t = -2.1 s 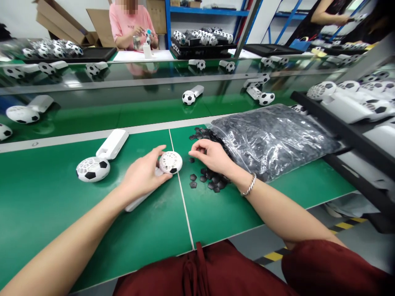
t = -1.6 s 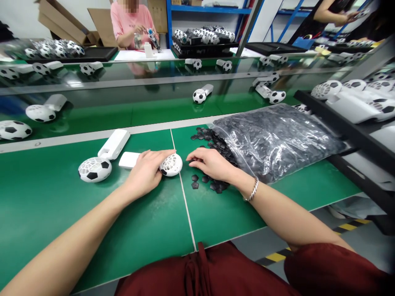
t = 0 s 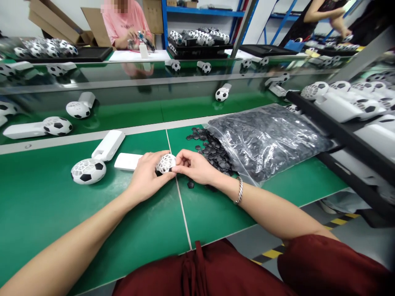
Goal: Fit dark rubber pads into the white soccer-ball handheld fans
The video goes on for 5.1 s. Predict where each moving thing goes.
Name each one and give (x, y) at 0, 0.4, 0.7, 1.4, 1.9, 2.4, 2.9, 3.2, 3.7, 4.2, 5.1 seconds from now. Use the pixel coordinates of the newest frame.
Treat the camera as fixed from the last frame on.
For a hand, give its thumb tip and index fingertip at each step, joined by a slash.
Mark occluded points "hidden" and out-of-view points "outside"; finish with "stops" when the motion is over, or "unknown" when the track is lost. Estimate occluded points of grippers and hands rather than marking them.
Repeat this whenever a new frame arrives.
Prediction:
white soccer-ball handheld fan: (160, 164) (162, 165) (164, 165) (166, 164) (167, 164) (169, 166) (170, 168) (170, 168) (170, 169) (166, 169) (68, 115)
white soccer-ball handheld fan: (81, 106) (81, 106) (81, 106) (81, 106) (81, 106) (81, 106) (81, 106) (81, 106) (81, 106) (81, 106) (183, 85)
left hand: (175, 172)/(170, 154) (175, 180)/(175, 157) (175, 180)/(175, 158) (178, 176)/(179, 163) (175, 179)/(177, 163) (168, 183)/(177, 162) (164, 185)/(178, 168) (173, 184)/(177, 166) (172, 183)/(176, 167) (165, 174)/(165, 163) (67, 108)/(49, 96)
right hand: (174, 167)/(179, 165) (198, 147)/(199, 146) (187, 158)/(185, 158) (176, 173)/(179, 172) (183, 181)/(185, 174) (194, 185)/(191, 179) (187, 172)/(184, 174) (182, 174)/(182, 174) (177, 176)/(177, 175) (175, 173)/(180, 166) (183, 91)/(189, 87)

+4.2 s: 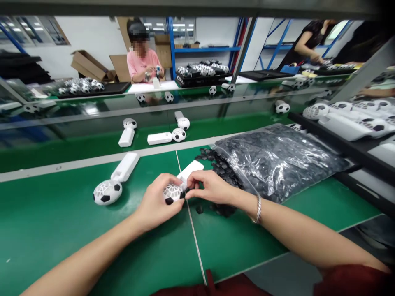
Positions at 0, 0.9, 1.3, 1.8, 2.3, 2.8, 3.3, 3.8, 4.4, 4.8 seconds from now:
white soccer-ball handheld fan: (177, 188) (95, 140) stops
white soccer-ball handheld fan: (182, 121) (190, 109) (178, 169) (178, 195) (180, 194) (180, 196) (179, 196) (183, 193) stops
dark pentagon rubber pad: (199, 210) (199, 210) (199, 210) (199, 209) (197, 194) (191, 192) (188, 196) (187, 195) hidden hidden
left hand: (177, 194)/(177, 183) (97, 135)/(86, 126) (177, 188)/(184, 148) (179, 203)/(178, 172) (183, 200)/(181, 174) (184, 199)/(180, 171) (189, 199)/(184, 173) (188, 197)/(184, 174) (172, 197)/(187, 177) (170, 196)/(188, 177)
right hand: (186, 193)/(191, 185) (191, 114)/(196, 110) (185, 169)/(178, 152) (199, 214)/(197, 210) (198, 198)/(197, 197) (196, 195)/(192, 195) (189, 197)/(193, 198) (191, 189)/(193, 177) (211, 175)/(210, 175) (216, 173)/(214, 175)

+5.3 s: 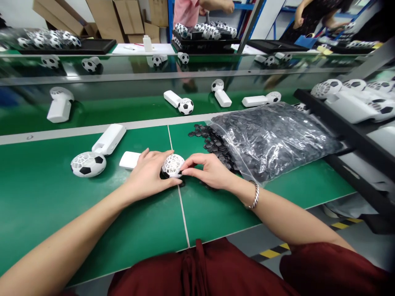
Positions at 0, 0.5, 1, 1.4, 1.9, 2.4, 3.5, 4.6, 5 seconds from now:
left hand: (178, 180)/(175, 154) (183, 175)/(175, 155) (175, 176)/(170, 151) (171, 180)/(178, 152) (172, 180)/(181, 158) (179, 175)/(182, 161) (167, 184)/(181, 164) (175, 178)/(179, 166) (173, 178)/(179, 169)
right hand: (183, 172)/(182, 172) (180, 172)/(185, 165) (182, 188)/(180, 183) (186, 185)/(185, 182) (186, 171)/(178, 175) (176, 172)/(177, 170) (197, 154)/(193, 154) (178, 175)/(178, 176) (175, 174)/(182, 170)

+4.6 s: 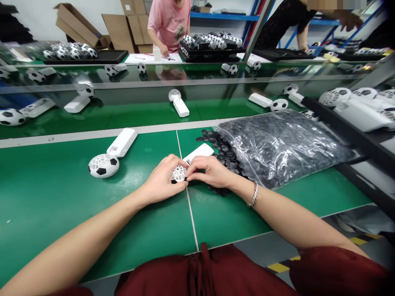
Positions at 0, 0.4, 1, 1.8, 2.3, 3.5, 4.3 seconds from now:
white soccer-ball handheld fan: (183, 169) (185, 171) (123, 112) (224, 106) stops
white soccer-ball handheld fan: (178, 103) (178, 103) (194, 100) (155, 138) (176, 165) (179, 165) (180, 164)
left hand: (184, 181)/(188, 170) (182, 181)/(188, 172) (129, 113)/(125, 111) (171, 153)/(171, 148) (179, 175)/(176, 157) (184, 174)/(181, 151) (187, 172)/(183, 153)
right hand: (187, 179)/(188, 179) (185, 178)/(191, 174) (196, 109)/(203, 101) (205, 152)/(205, 149) (216, 157)/(213, 155) (194, 170)/(192, 170) (187, 171)/(188, 157)

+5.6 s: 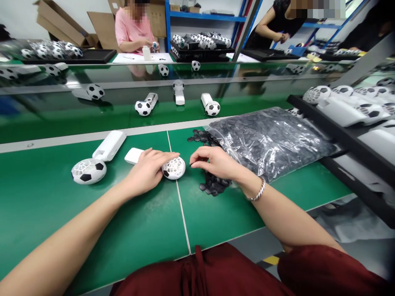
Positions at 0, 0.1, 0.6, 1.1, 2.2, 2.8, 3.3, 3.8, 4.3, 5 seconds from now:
left hand: (159, 171)/(179, 156) (164, 175)/(179, 155) (180, 177)/(177, 156) (180, 177)/(178, 157) (176, 185)/(183, 165) (180, 184)/(184, 165) (180, 180)/(184, 166) (179, 183)/(177, 160) (168, 182)/(177, 164) (177, 183)/(179, 165)
right hand: (193, 165)/(191, 166) (187, 170)/(185, 172) (180, 174)/(182, 169) (178, 175)/(177, 159) (190, 166)/(188, 168) (181, 179)/(180, 179) (178, 177)/(184, 174) (210, 158)/(210, 157) (188, 169)/(184, 166) (180, 177)/(175, 181)

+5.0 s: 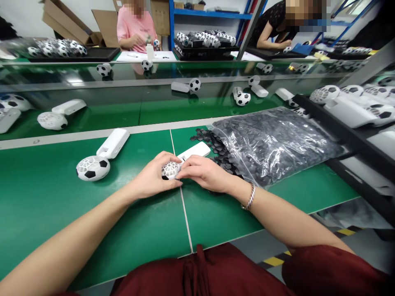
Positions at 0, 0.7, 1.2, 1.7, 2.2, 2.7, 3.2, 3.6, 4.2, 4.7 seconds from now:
white soccer-ball handheld fan: (177, 166) (177, 167) (151, 98) (158, 108) stops
white soccer-ball handheld fan: (59, 116) (59, 116) (59, 116) (97, 107) (111, 124) (168, 182) (176, 164) stops
left hand: (181, 182)/(182, 164) (177, 179)/(179, 166) (155, 105)/(150, 99) (116, 114)/(113, 110) (126, 139)/(126, 125) (151, 189)/(179, 175) (181, 174)/(176, 152) (183, 171)/(176, 149) (184, 172)/(179, 150) (165, 166)/(182, 151)
right hand: (183, 175)/(178, 180) (176, 173)/(181, 166) (214, 154)/(211, 149) (216, 151)/(214, 152) (216, 149)/(210, 149) (205, 149)/(202, 150) (189, 166)/(190, 165) (182, 171)/(188, 170) (183, 171)/(187, 162) (207, 161)/(207, 160)

